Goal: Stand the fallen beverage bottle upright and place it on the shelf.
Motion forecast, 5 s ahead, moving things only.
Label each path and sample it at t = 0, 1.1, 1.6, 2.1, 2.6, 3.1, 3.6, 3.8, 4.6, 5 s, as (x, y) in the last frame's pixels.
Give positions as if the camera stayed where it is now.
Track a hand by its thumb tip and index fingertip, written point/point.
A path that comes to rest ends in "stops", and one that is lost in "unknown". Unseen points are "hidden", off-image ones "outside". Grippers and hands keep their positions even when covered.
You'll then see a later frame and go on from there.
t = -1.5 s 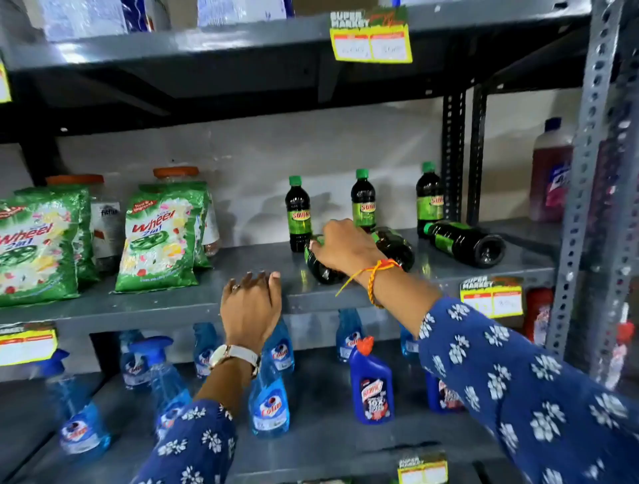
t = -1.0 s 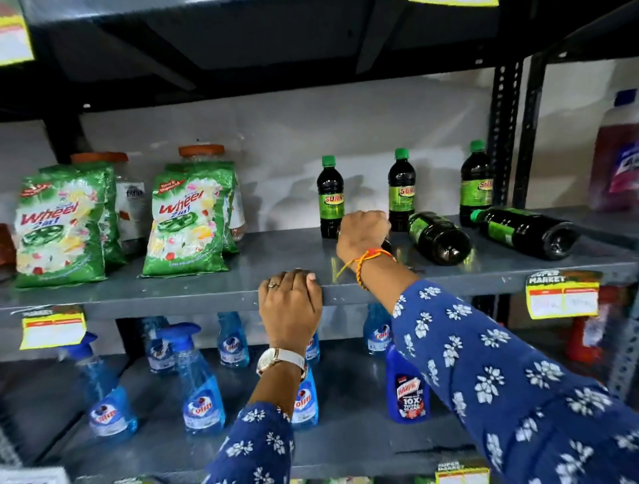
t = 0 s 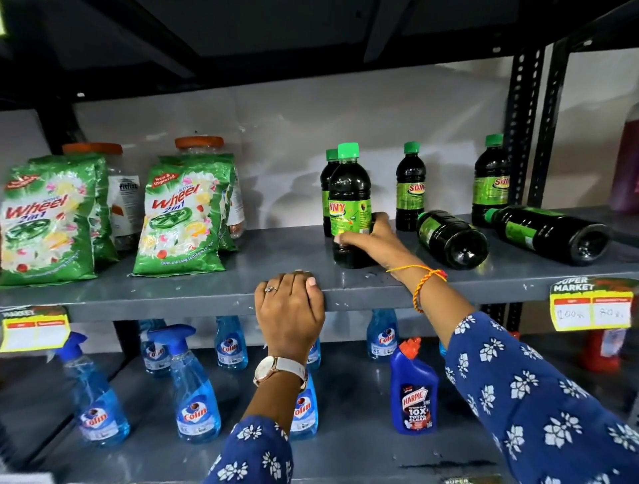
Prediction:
dark Sunny bottle with green cap: (451, 239) (451, 239) (451, 239) (451, 239) (439, 241) (441, 200) stops
left hand: (306, 277)/(305, 283) (305, 279)/(305, 284) (308, 280)/(307, 294) (309, 281)/(311, 293) (443, 265)/(431, 274) (440, 269)/(430, 278) (438, 273)/(428, 280) (437, 273)/(426, 278) stops
right hand: (335, 239)/(358, 222) (333, 247)/(354, 225) (333, 260)/(353, 233) (332, 255)/(352, 236) (441, 236)/(447, 226) (435, 225)/(459, 219) (427, 241)/(447, 225) (421, 229)/(452, 222) (426, 231)/(449, 216) (426, 237)/(449, 219)

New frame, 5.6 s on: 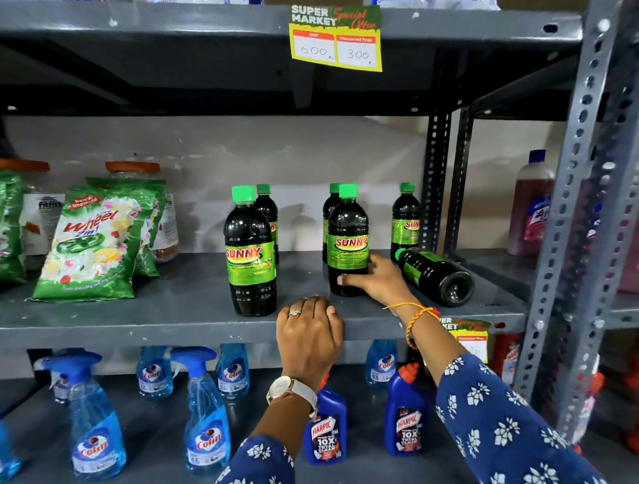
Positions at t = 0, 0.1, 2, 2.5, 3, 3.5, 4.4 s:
dark Sunny bottle with green cap: (347, 242) (350, 244) (359, 253) stops
dark Sunny bottle with green cap: (435, 275) (435, 275) (431, 264) (434, 241) stops
left hand: (327, 308)/(324, 312) (326, 308)/(323, 315) (436, 308)/(420, 305) (424, 299)/(417, 324) (422, 308)/(410, 318) (424, 302)/(408, 315) (423, 299)/(407, 312)
right hand: (337, 282)/(347, 263) (339, 285)/(348, 266) (423, 261)/(444, 256) (424, 260)/(427, 259) (424, 270)/(431, 252) (417, 272)/(431, 253) (423, 269)/(439, 249)

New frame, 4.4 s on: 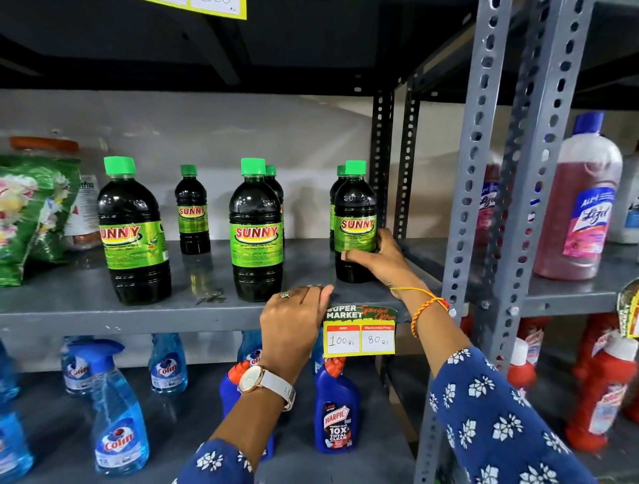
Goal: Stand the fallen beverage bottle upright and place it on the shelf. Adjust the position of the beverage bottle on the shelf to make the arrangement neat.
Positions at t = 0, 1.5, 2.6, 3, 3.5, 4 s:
dark Sunny bottle with green cap: (256, 234) (256, 234) (256, 229) (256, 229) (255, 229) (243, 235)
left hand: (325, 285)/(313, 299) (325, 290)/(312, 307) (167, 268)/(114, 277) (169, 274)/(114, 279) (169, 274)/(117, 276) (167, 273)/(85, 242)
right hand: (341, 254)/(362, 233) (348, 268)/(369, 243) (229, 293)/(254, 264) (229, 292)/(257, 264) (231, 294)/(255, 266) (246, 284)/(312, 218)

